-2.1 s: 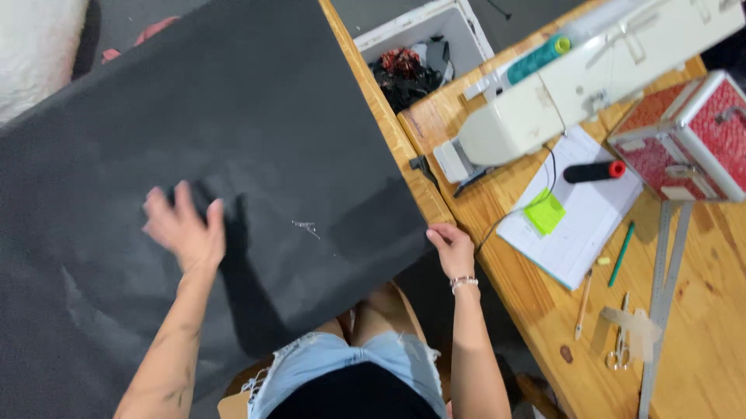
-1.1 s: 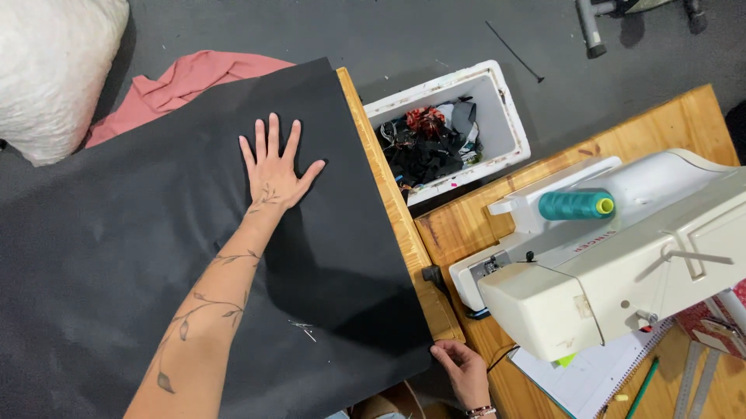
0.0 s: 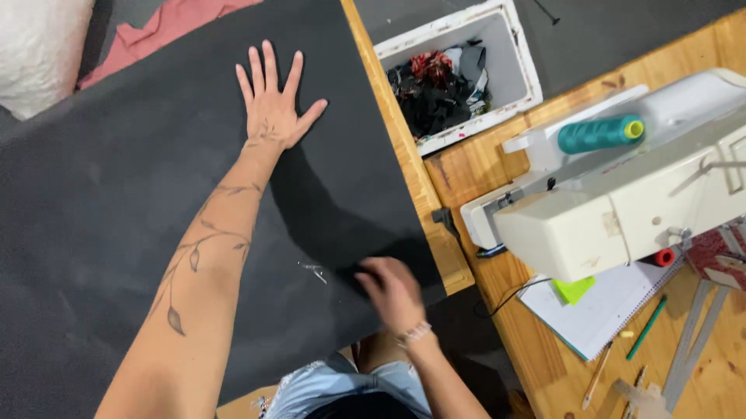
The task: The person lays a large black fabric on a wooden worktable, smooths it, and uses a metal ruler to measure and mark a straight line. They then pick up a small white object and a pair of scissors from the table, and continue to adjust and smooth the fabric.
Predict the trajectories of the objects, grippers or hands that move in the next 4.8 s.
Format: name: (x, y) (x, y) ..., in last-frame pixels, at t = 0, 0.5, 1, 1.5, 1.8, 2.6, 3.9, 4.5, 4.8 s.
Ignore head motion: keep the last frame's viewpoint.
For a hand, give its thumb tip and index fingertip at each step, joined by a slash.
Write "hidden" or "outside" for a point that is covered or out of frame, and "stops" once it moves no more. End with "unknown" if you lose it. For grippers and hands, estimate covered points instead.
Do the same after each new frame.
small silver sewing pin: hidden hidden hidden hidden (359, 122) hidden (355, 99) stops
left hand: (325, 100)/(299, 51) (333, 102)/(340, 88) (347, 116)/(349, 85) (347, 115)/(351, 90) (350, 124)/(348, 98) (361, 129)/(362, 99) (276, 88)/(251, 52) (273, 85)/(245, 47) (259, 79)/(245, 53)
right hand: (360, 276)/(364, 266) (318, 266)/(323, 261) (376, 172)/(372, 177) (365, 121)/(368, 120) (366, 118)/(369, 119) (337, 195)/(343, 194) (308, 138)/(307, 138) (290, 51)/(291, 48) (286, 49)/(285, 49)

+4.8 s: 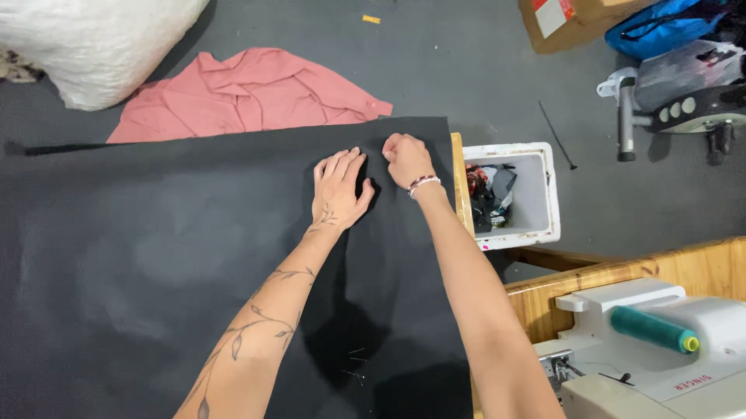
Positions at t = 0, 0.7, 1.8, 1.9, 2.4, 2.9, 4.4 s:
small silver sewing pin: hidden hidden hidden hidden hidden (213, 156) (182, 160)
left hand: (367, 180)/(364, 156) (374, 184)/(374, 149) (212, 205)/(191, 187) (210, 201)/(188, 184) (196, 198)/(172, 170) (195, 195)/(161, 166) (207, 211)/(175, 165)
right hand: (388, 153)/(386, 153) (364, 291)/(370, 290) (349, 309)/(344, 308) (320, 284)/(317, 281) (207, 163)/(203, 159) (222, 157)/(219, 156) (350, 300)/(350, 295)

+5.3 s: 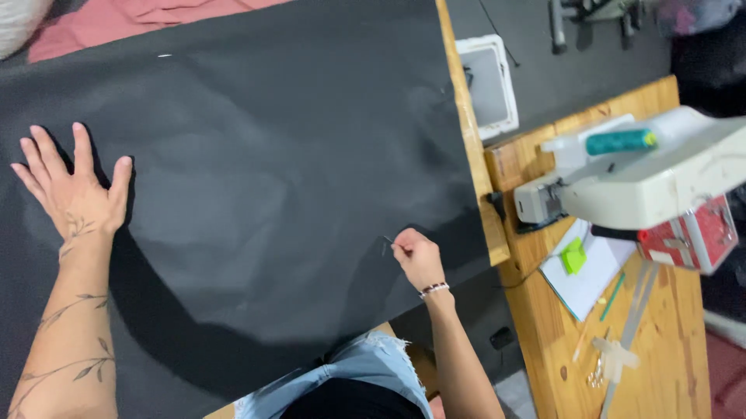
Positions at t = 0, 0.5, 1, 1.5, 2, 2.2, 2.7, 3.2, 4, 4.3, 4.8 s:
large black fabric: (210, 215) (210, 215) (188, 233) (200, 213) stops
small silver sewing pin: (443, 90) (443, 90) (443, 90) (443, 90) (443, 90) (443, 90) hidden hidden (451, 84) (460, 83) (460, 83)
left hand: (126, 161)/(79, 125) (56, 181)/outside (25, 202)/outside (375, 145)/(373, 107) (439, 120)/(437, 80) (438, 120)/(440, 81) (454, 116)/(451, 73) (445, 115)/(451, 72) (439, 111)/(450, 88) (453, 120)/(463, 86) (403, 104)/(396, 72)
right hand: (396, 246)/(399, 249) (327, 135)/(331, 138) (468, 112)/(467, 114) (399, 156)/(399, 149) (441, 104)/(450, 97) (444, 101)/(452, 95) (458, 127)/(460, 120) (439, 113)/(440, 113) (446, 96)/(448, 93) (477, 108)/(478, 108) (407, 230)/(408, 219)

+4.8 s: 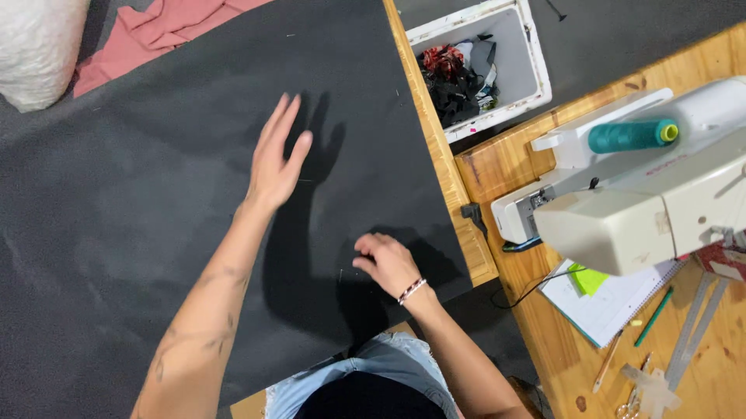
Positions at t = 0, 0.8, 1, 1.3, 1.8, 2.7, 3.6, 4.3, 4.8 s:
left hand: (307, 138)/(298, 102) (46, 254)/(5, 237) (8, 234)/outside outside outside outside (300, 311)/(289, 280) (357, 317)/(346, 293) (352, 328)/(347, 311)
right hand: (357, 261)/(358, 249) (232, 242)/(235, 243) (80, 233)/(80, 229) outside outside outside (319, 200)/(329, 198) (342, 271)/(351, 265) (341, 263)/(341, 258)

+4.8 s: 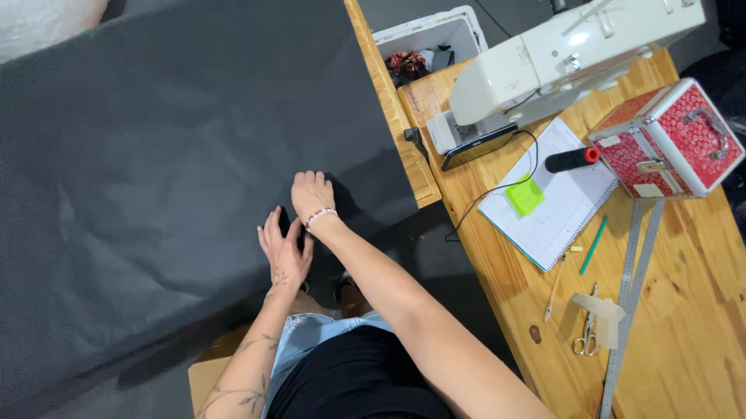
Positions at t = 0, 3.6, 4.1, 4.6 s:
large black fabric: (175, 180) (290, 154) (254, 139) (182, 157)
long metal ruler: (621, 303) (712, 390) outside (358, 145)
right hand: (301, 186)/(302, 184) outside (597, 387)/(591, 394) (403, 276)/(419, 278)

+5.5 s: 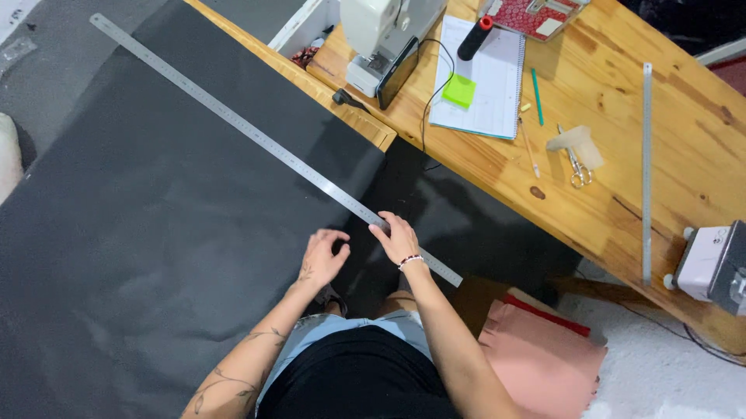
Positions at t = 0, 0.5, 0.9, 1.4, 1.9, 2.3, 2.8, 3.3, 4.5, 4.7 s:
large black fabric: (157, 221) (157, 221) (157, 221) (203, 261) (227, 268) (231, 281) (227, 291) (239, 287) (240, 287) (245, 287)
long metal ruler: (272, 147) (348, 167) (348, 167) (348, 167) (348, 167) (348, 167) (361, 193) (381, 202) (420, 217) (428, 221)
left hand: (348, 246)/(349, 238) (387, 266)/(385, 266) (400, 279)/(402, 273) (380, 267)/(375, 266) (357, 293)/(364, 288) (384, 290)/(382, 292) (392, 293)/(395, 300) (417, 279)/(418, 293) (437, 276)/(439, 296) (437, 278)/(439, 297)
right hand: (370, 225)/(379, 214) (429, 225)/(428, 217) (376, 191)/(387, 161) (398, 220)/(395, 203) (436, 220)/(435, 212) (436, 211)/(440, 202) (417, 243)/(419, 241) (424, 251)/(425, 249) (443, 260)/(443, 257) (448, 261)/(447, 259)

